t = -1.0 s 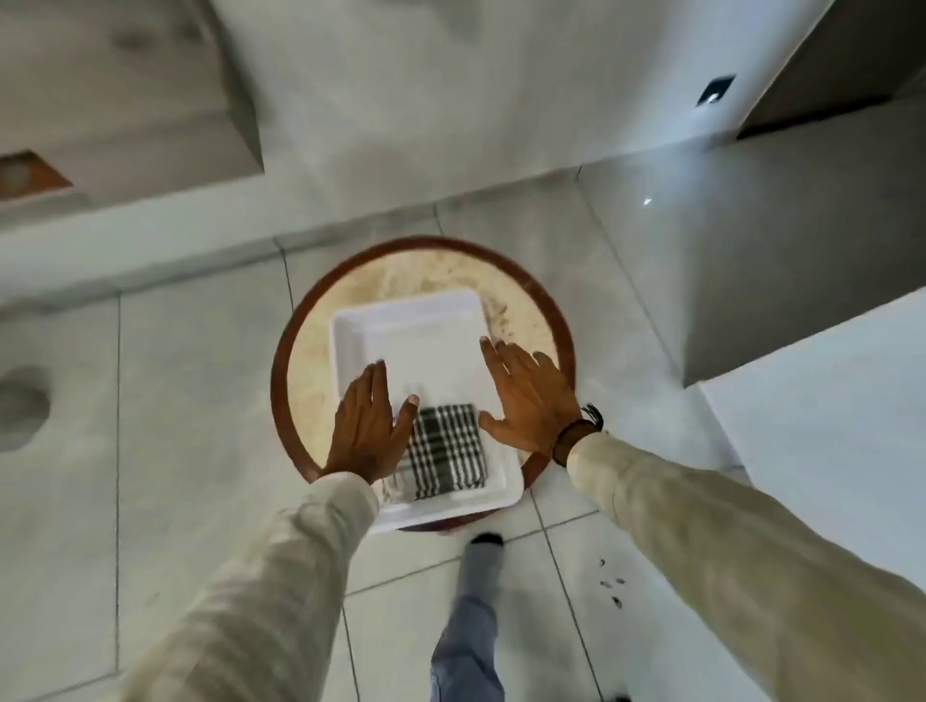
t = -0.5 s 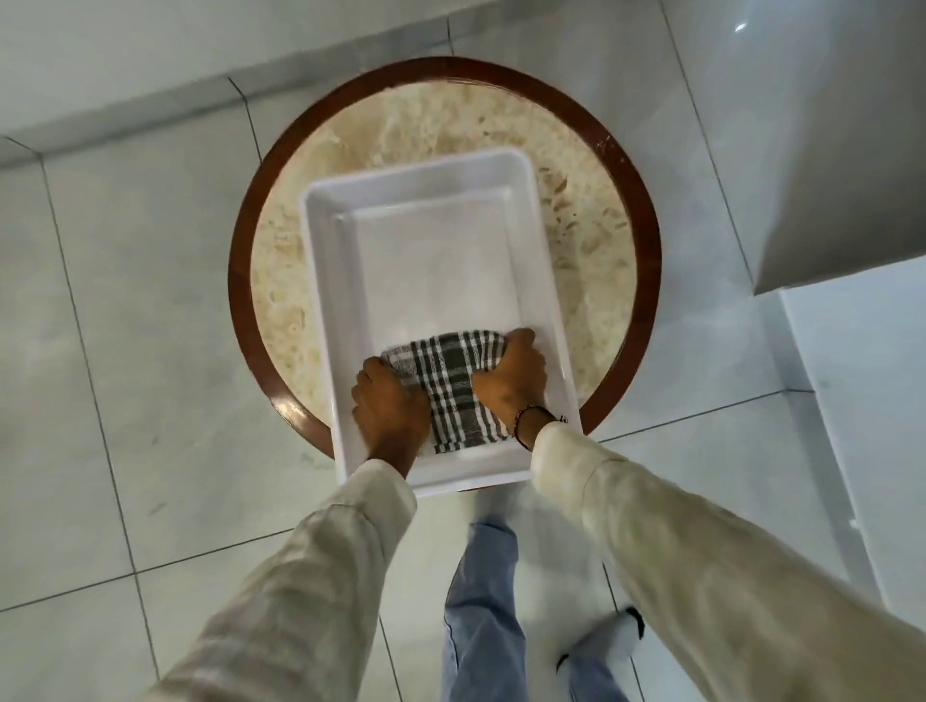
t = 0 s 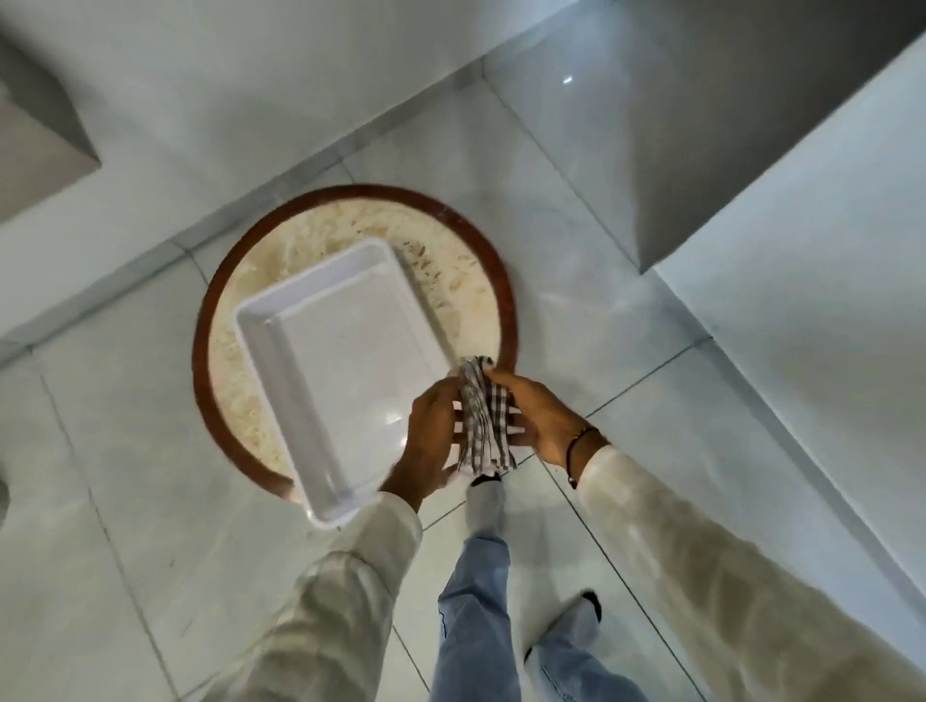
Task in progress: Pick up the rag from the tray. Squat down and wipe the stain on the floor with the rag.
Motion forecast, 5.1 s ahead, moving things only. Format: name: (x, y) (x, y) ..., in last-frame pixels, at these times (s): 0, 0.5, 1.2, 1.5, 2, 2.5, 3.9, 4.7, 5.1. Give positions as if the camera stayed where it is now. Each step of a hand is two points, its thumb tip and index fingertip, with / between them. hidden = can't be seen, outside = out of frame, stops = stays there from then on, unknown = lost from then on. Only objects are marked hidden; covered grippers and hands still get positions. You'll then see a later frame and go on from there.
black and white checkered rag: (485, 417) (701, 524) (638, 507) (647, 519) (614, 508) (624, 509) (646, 458) (616, 479) (662, 521)
left hand: (460, 378)/(483, 397) (654, 468)/(655, 485) (570, 461)/(572, 437) (571, 461)/(573, 437) (572, 461)/(574, 436) (572, 460)/(575, 436) (571, 460)/(573, 436) (572, 462)/(573, 437) (672, 495)/(678, 506)
right hand: (481, 371)/(474, 390) (710, 524)/(708, 515) (609, 497)/(637, 485) (618, 506)/(650, 498) (586, 513)/(605, 487) (599, 517)/(614, 489) (627, 445)/(650, 437) (611, 476)/(615, 462) (661, 504)/(656, 489)

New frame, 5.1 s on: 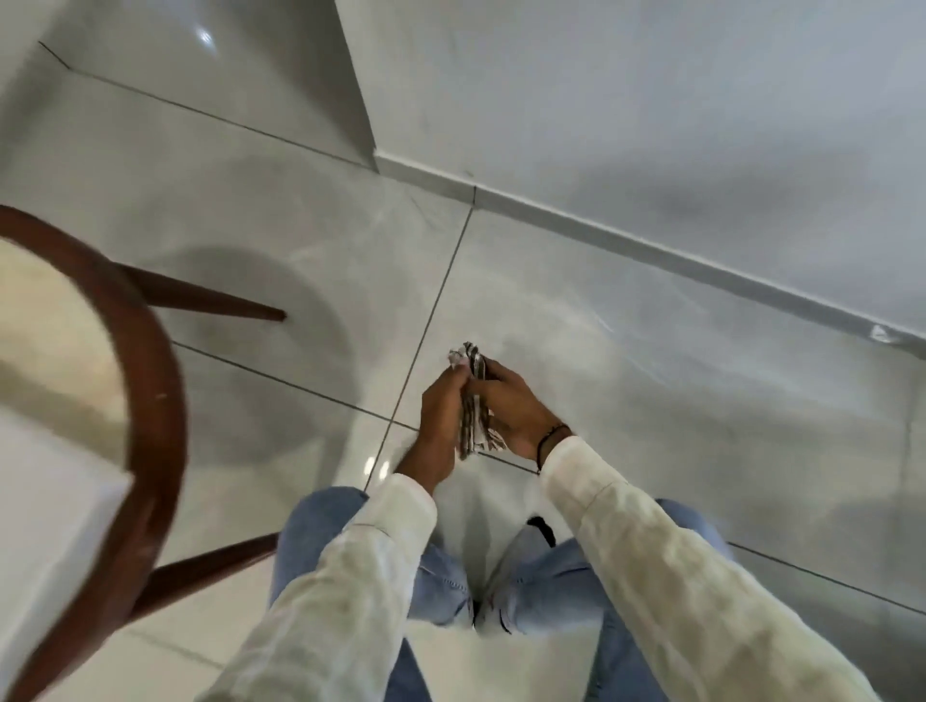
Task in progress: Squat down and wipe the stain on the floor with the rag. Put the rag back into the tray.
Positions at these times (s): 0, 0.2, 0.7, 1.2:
black and white checkered rag: (475, 401) (451, 424) outside outside
left hand: (466, 364)/(487, 370) (424, 382)/(461, 383) outside outside
right hand: (459, 382)/(450, 370) (460, 415)/(431, 389) outside outside

